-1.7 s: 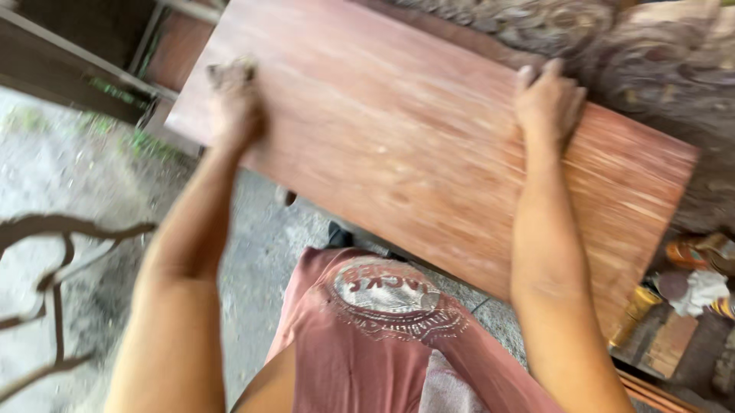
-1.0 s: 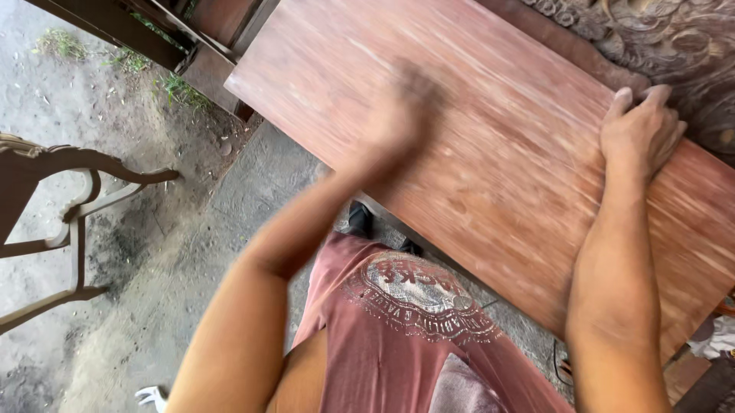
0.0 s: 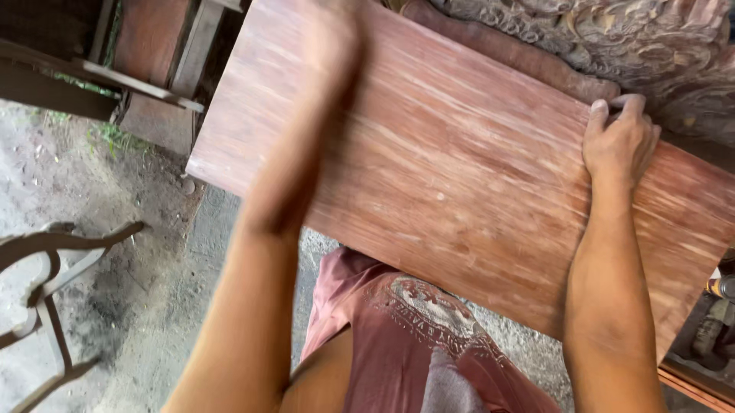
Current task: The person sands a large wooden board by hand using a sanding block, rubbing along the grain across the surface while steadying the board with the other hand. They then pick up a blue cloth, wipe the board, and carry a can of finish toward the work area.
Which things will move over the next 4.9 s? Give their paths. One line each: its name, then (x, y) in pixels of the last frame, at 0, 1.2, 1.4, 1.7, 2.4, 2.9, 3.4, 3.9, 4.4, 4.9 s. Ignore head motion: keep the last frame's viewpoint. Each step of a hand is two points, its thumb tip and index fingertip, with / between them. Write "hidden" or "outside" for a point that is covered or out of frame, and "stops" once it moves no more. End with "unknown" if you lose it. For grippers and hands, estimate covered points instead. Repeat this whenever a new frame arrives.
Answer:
dark sanding pad: hidden (311, 164) (452, 229) (201, 134) (561, 289) (552, 239) (517, 194) (471, 176) (434, 162) (422, 146)
left hand: (354, 12)/(349, 10) (335, 181)/(337, 154) (428, 245)/(445, 222) (204, 139)/(202, 131) (412, 163)/(418, 136) (435, 81)/(420, 40) (428, 80)/(412, 39) (424, 80)/(410, 41) (418, 80)/(409, 43) (421, 73)/(409, 29)

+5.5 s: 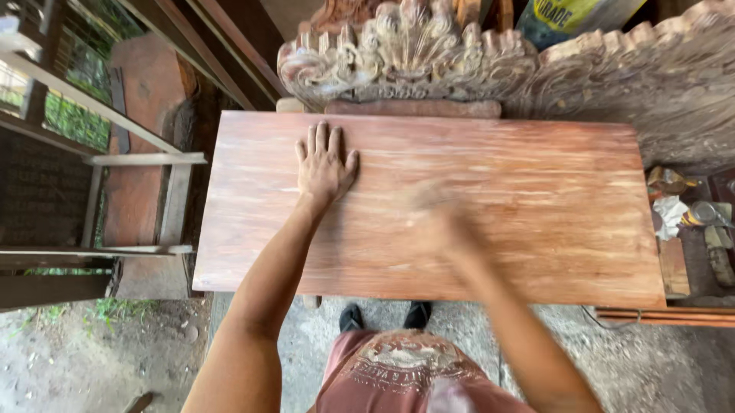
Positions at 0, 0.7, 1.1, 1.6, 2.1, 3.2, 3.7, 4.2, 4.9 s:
large reddish wooden board: (427, 204) (427, 204) (427, 204) (427, 204) (396, 215) hidden (457, 190) (392, 215) (419, 215)
dark sanding pad: (427, 197) (610, 161) (483, 128) (387, 250) (627, 377) (714, 191) (727, 306) (604, 317) (580, 311)
left hand: (356, 152)/(335, 126) (353, 156)/(333, 132) (350, 158)/(332, 132) (343, 156)/(326, 131) (395, 312)/(407, 265) unknown
right hand: (437, 206)/(432, 189) (590, 156)/(595, 136) (502, 136)/(495, 117) (419, 264)/(406, 244) (655, 402)/(651, 389) outside outside (639, 316)/(629, 292) (632, 321)/(618, 312)

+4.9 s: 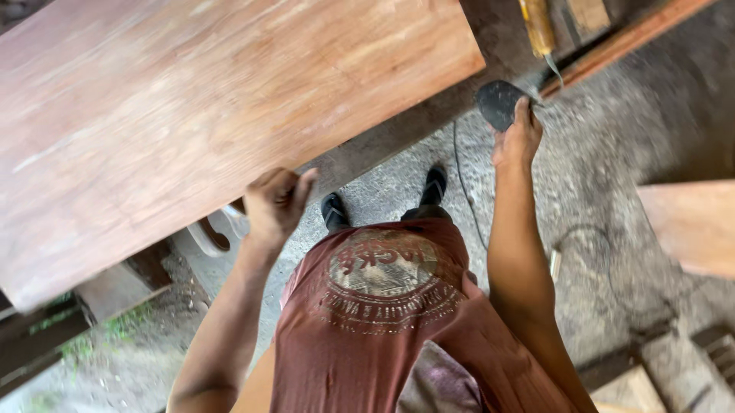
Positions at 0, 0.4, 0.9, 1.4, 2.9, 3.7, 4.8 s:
large reddish wooden board: (207, 109) (212, 83) (212, 83) (212, 83) hidden hidden hidden
dark sanding pad: (501, 104) (437, 34) (437, 34) (437, 34) (437, 34) (437, 34) hidden
left hand: (312, 172)/(300, 185) (423, 105)/(429, 88) (335, 79)/(344, 105) (431, 104)/(412, 45) outside outside outside
right hand: (523, 89)/(513, 87) (478, 180)/(482, 92) (514, 61)/(530, 83) (501, 80)/(500, 72) outside outside outside

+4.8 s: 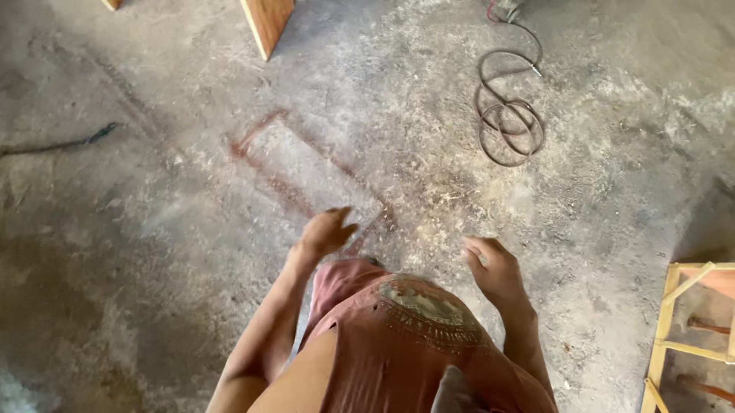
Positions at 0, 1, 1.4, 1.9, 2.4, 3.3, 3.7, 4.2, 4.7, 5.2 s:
left hand: (357, 226)/(350, 207) outside outside outside outside outside outside outside outside outside
right hand: (467, 252)/(467, 238) outside outside outside outside outside outside outside outside outside

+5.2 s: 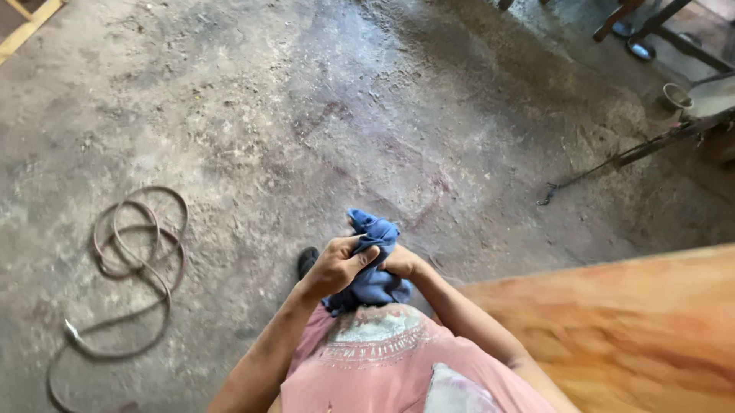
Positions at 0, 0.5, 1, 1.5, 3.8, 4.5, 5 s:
blue cloth: (370, 262) (324, 113) (394, 38) outside outside outside outside
left hand: (374, 246)/(377, 253) (285, 87)/(288, 96) (256, 1)/(259, 8) outside outside outside outside
right hand: (354, 261)/(344, 236) (365, 152)/(372, 151) (385, 49)/(396, 58) outside outside outside outside

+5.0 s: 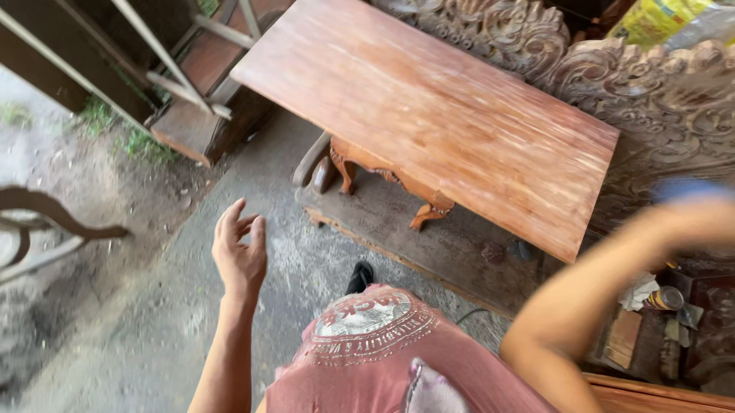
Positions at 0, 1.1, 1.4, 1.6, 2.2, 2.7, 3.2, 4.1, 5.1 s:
large reddish wooden board: (431, 115) (430, 134) (434, 123) (438, 111) (452, 100) (435, 132) stops
blue cloth: (693, 190) (263, 193) (174, 193) (203, 186) (563, 302) (597, 404) (329, 130) (318, 135) (545, 336)
left hand: (260, 221)/(240, 201) (342, 100)/(365, 88) unknown
right hand: (642, 190)/(664, 158) outside (265, 199)/(252, 188) (299, 184)/(283, 166) (447, 269)/(465, 249) outside (341, 213)/(349, 196) (337, 127)/(335, 130) (533, 341)/(552, 334)

